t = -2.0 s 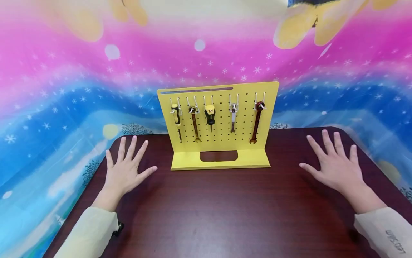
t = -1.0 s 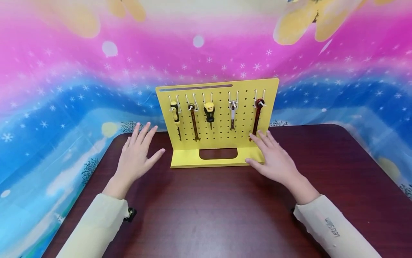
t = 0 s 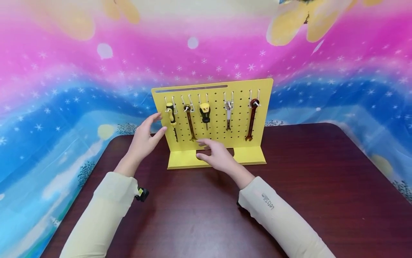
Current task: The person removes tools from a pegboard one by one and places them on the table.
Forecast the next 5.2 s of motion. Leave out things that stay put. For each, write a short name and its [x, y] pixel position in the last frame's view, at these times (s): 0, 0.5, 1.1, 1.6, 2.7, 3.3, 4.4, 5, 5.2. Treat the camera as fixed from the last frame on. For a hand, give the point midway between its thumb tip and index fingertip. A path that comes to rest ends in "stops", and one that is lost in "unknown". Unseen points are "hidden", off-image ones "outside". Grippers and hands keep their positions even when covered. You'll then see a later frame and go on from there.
long yellow and black screwdriver: [173, 121] [173, 121] [173, 121] [174, 123] [174, 125] [173, 126] [169, 128] [169, 130] [169, 132]
left hand: [165, 120] [168, 113] [170, 112] [171, 113] [171, 112] [170, 114] [166, 115] stops
right hand: [198, 148] [188, 145] [185, 141] [182, 141] [181, 144] [178, 146] [173, 150] [173, 153] [173, 155]

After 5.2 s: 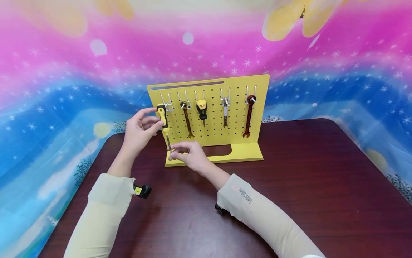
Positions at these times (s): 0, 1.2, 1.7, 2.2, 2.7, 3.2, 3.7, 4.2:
long yellow and black screwdriver: [165, 130] [170, 149] [172, 160] [174, 168] [173, 175] [174, 180] [176, 184] [177, 184]
left hand: [162, 115] [166, 133] [170, 144] [172, 153] [172, 160] [174, 166] [175, 171] [177, 172]
right hand: [170, 153] [174, 176] [176, 185] [176, 194] [176, 202] [175, 208] stops

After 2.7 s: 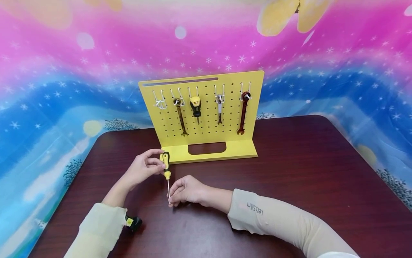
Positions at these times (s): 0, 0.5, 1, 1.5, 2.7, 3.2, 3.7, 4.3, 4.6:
long yellow and black screwdriver: [167, 174] [168, 179] [170, 183] stops
left hand: [166, 159] [168, 165] [169, 170] [171, 171] [170, 126] [175, 112] [177, 107] stops
right hand: [170, 202] [169, 207] [169, 209] [171, 208] [194, 146] [191, 135] [186, 135] [186, 138] [187, 139]

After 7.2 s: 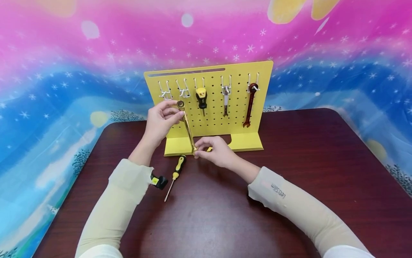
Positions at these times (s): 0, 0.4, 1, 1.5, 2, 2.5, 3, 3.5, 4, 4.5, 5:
gold combination wrench: [188, 129] [191, 137] [196, 150] [199, 160] [198, 170] [197, 175] [199, 177] [199, 176] [199, 177] [199, 179] [196, 181]
left hand: [183, 108] [187, 114] [192, 129] [196, 140] [199, 149] [199, 154] [201, 157] [201, 157] [200, 158] stops
right hand: [196, 153] [199, 162] [205, 176] [206, 186] [203, 196] [203, 199] [205, 201] [205, 199] [205, 199] [205, 200] [207, 197]

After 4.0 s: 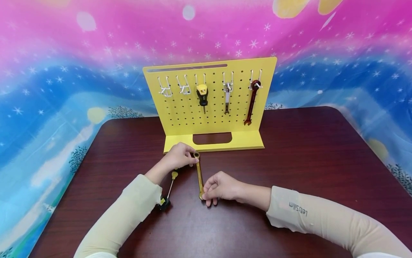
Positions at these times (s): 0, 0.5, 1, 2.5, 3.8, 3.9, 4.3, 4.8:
left hand: [200, 157] [200, 159] [200, 159] [195, 104] [200, 93] stops
right hand: [206, 199] [205, 200] [208, 196] [212, 133] [208, 111] [208, 112] stops

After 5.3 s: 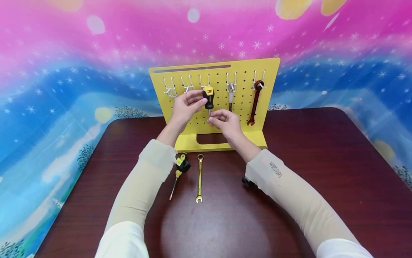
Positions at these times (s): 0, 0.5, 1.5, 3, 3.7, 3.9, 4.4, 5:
stubby black and yellow screwdriver: [209, 100] [210, 102] [209, 107] [211, 133] [214, 143] [215, 148] [215, 156] [215, 160]
left hand: [207, 95] [207, 96] [206, 101] [210, 126] [214, 137] [214, 142] [214, 150] [214, 155]
right hand: [211, 117] [212, 119] [213, 126] [216, 151] [220, 162] [221, 167] [221, 175] [222, 179]

